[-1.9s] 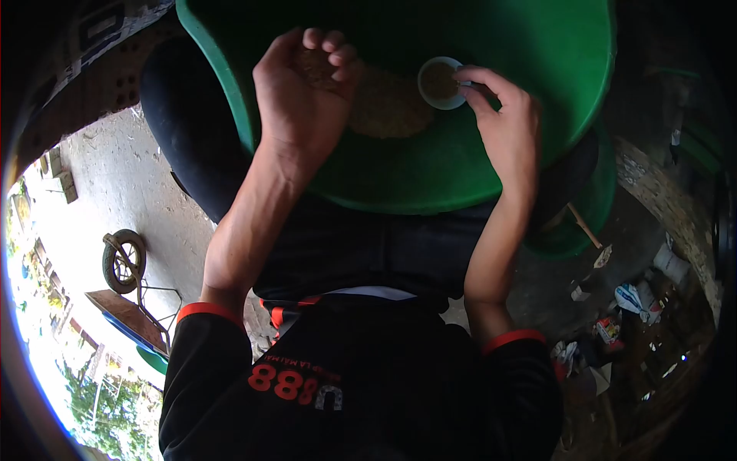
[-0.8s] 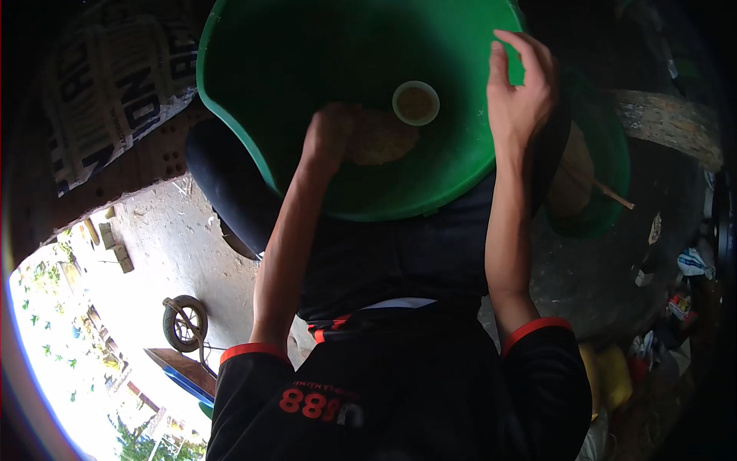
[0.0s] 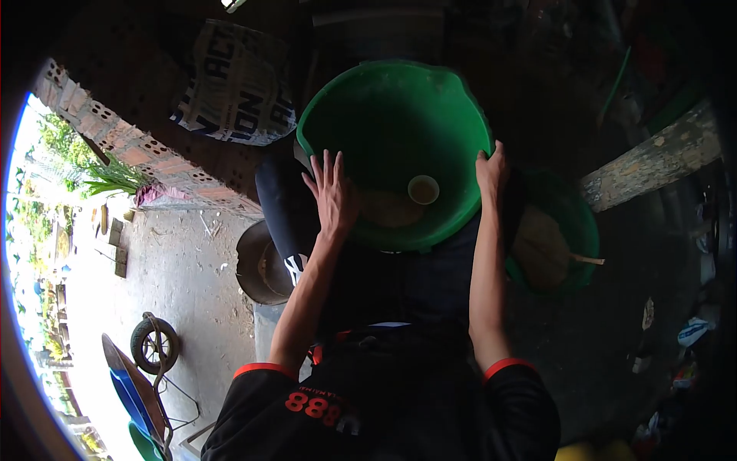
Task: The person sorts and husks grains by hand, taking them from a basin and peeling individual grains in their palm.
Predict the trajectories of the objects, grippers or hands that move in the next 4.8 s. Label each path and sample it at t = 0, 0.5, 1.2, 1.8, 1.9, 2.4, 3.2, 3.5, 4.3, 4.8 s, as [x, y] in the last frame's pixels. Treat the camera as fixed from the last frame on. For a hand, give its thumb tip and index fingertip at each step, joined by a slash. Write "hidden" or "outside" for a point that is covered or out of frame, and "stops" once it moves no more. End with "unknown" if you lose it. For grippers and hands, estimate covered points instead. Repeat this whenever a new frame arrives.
large green plastic basin: [395, 152] [401, 158] [400, 161] [358, 289] [351, 299] [327, 315] [317, 307] stops
left hand: [350, 185]/[340, 152] [329, 182]/[302, 167] [262, 196]/[263, 192] [253, 305]/[252, 297] [253, 317]/[246, 308] [244, 336]/[227, 317] [294, 323]/[302, 305] [255, 339]/[291, 326] [259, 359]/[267, 356] [256, 357]/[267, 355]
right hand: [480, 150]/[496, 139] [486, 147]/[498, 139] [557, 202]/[560, 186] [512, 261]/[513, 246] [506, 263]/[506, 249] [354, 315]/[335, 282] [331, 355]/[328, 355] [320, 364]/[320, 365] [285, 384]/[273, 383] [275, 383]/[256, 390]

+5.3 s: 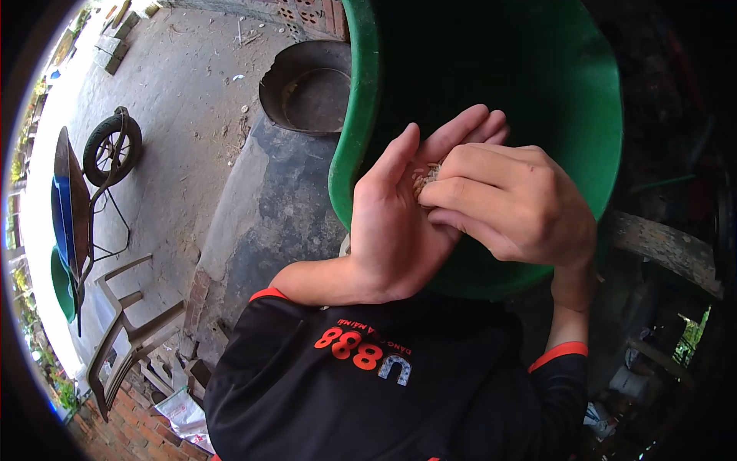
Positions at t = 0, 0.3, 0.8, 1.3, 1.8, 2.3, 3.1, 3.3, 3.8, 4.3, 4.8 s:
handful of rice grains: [426, 182] [429, 190] [441, 184] [437, 184] stops
left hand: [409, 121]/[486, 106] [413, 120]/[495, 111] [414, 123]/[487, 113] [407, 127]/[470, 115] [408, 125]/[485, 112] [413, 120]/[487, 105] [406, 128]/[469, 111] [401, 132]/[469, 106] [402, 130]/[473, 104] [400, 122]/[467, 99] [406, 125]/[477, 110]
right hand: [443, 215]/[437, 195] [447, 192]/[452, 184] [496, 159]/[484, 150] [492, 136]/[472, 136] [497, 118]/[469, 122] [496, 110]/[479, 79] [467, 155]/[460, 155] [464, 152]/[470, 154] [478, 130]/[482, 132] [521, 139]/[508, 130] [484, 161]/[473, 150]

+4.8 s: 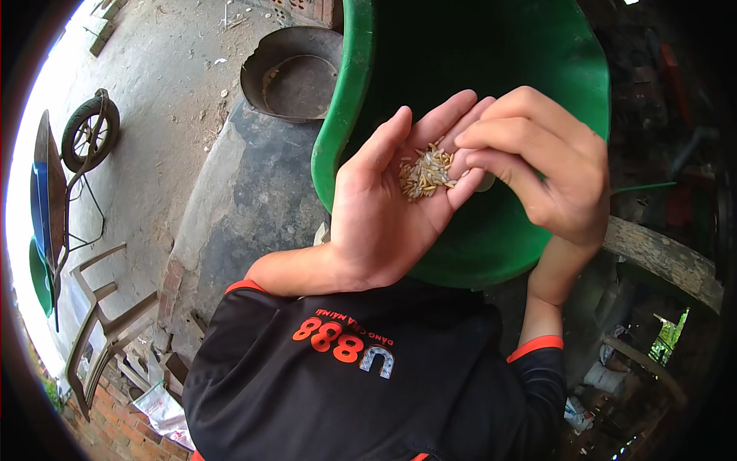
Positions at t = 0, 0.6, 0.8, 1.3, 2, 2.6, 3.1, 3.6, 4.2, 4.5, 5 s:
handful of rice grains: [426, 172] [427, 175] [428, 174] [414, 168] [411, 160] [394, 161] [382, 161] [389, 164] [395, 164] [399, 163] [391, 156]
left hand: [399, 105]/[470, 97] [401, 109]/[459, 122] [401, 108]/[457, 123] [387, 107]/[454, 87] [380, 94]/[450, 73] unknown
right hand: [477, 145]/[469, 133] [457, 139]/[455, 141] [461, 140]/[460, 146] [522, 145]/[523, 145] [476, 175]/[473, 144] [462, 190]/[454, 144] [446, 161]/[429, 132] [417, 136]/[399, 128] [420, 142]/[412, 133] [434, 132]/[429, 126] [489, 147]/[487, 142]

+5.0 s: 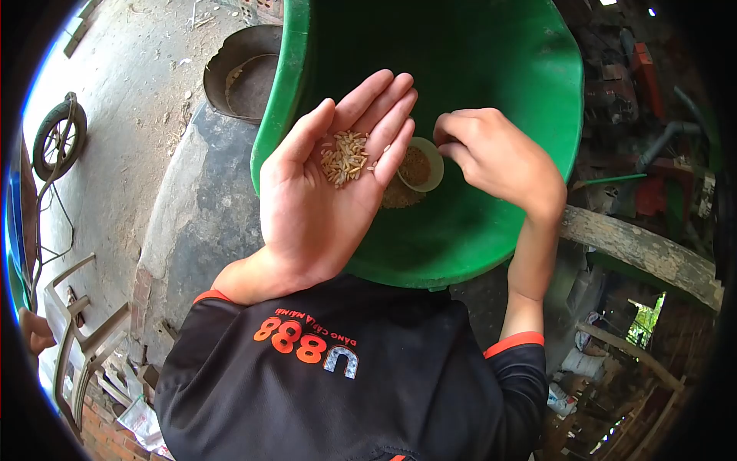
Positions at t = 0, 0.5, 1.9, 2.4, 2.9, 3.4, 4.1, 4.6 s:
handful of rice grains: [343, 158] [349, 157] [368, 168] [359, 160] [357, 163] [358, 173] [350, 174] [373, 175]
left hand: [322, 102]/[388, 75] [329, 97]/[400, 74] [354, 107]/[421, 97] [346, 95]/[412, 72] [324, 99]/[402, 76] [356, 124]/[414, 83] [320, 108]/[404, 86] [335, 112]/[416, 92]
right hand: [449, 145]/[446, 139] [437, 108]/[444, 105] [430, 152]/[438, 147] [457, 132]/[452, 123] [398, 157]/[386, 127] [392, 181]/[394, 152] [384, 174]/[370, 151] [397, 158]/[402, 141]

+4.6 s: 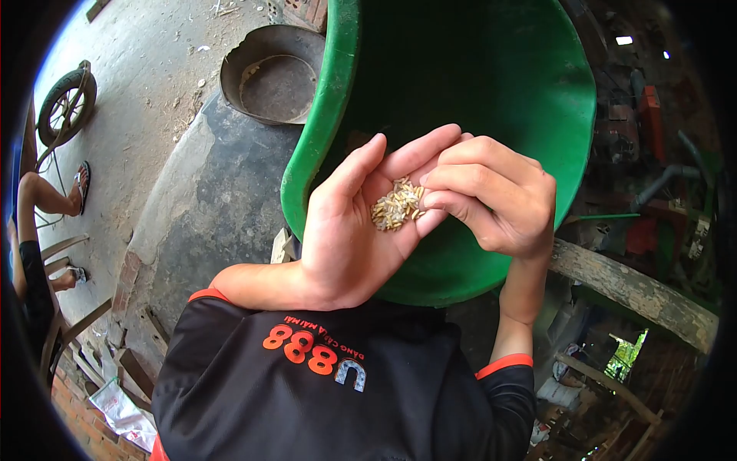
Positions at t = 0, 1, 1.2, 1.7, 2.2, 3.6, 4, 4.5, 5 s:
handful of rice grains: [398, 204] [394, 208] [393, 211] [383, 196] [393, 190] [381, 191] [394, 200] [398, 201] [400, 204]
left hand: [372, 138]/[448, 130] [381, 142]/[435, 145] [386, 158]/[435, 150] [369, 135]/[427, 105] [407, 134]/[436, 99] [367, 129]/[433, 114] [389, 133]/[451, 127] [392, 137]/[445, 133] [397, 142]/[451, 137]
right hand: [426, 193]/[435, 179] [432, 203]/[418, 192] [430, 199]/[431, 196] [478, 170]/[481, 168] [470, 155]/[469, 149] [415, 192]/[421, 174] [421, 194]/[423, 182] [427, 187]/[426, 179] [424, 205]/[427, 188]

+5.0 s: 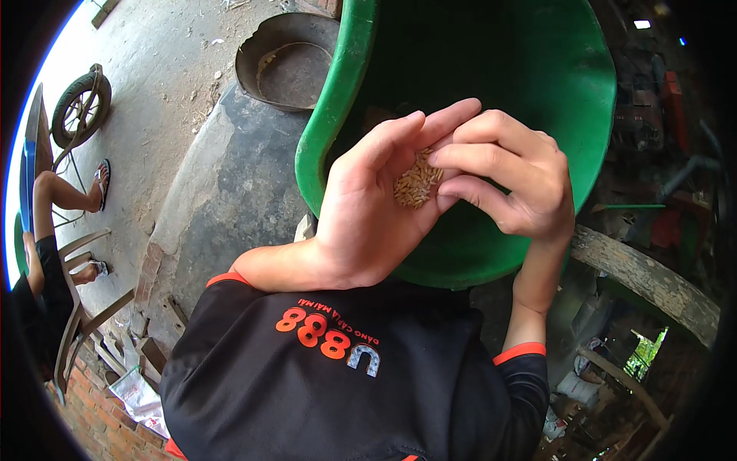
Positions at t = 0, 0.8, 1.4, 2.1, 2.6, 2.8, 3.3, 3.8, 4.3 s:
handful of rice grains: [417, 181] [416, 181] [416, 181] [384, 158] [389, 159] [397, 164] [414, 190] [424, 180] [422, 187]
left hand: [410, 112]/[470, 108] [402, 115]/[463, 111] [405, 117]/[467, 110] [363, 93]/[428, 71] [367, 96]/[433, 75] [365, 95]/[443, 83] [416, 140]/[468, 119] [447, 220]/[479, 128] [415, 134]/[487, 131]
right hand: [444, 182]/[446, 161] [465, 158]/[464, 150] [464, 153]/[451, 131] [498, 143]/[487, 137] [489, 148]/[480, 147] [492, 118]/[491, 116] [450, 168]/[449, 151] [450, 161]/[440, 141] [455, 147]/[458, 138]

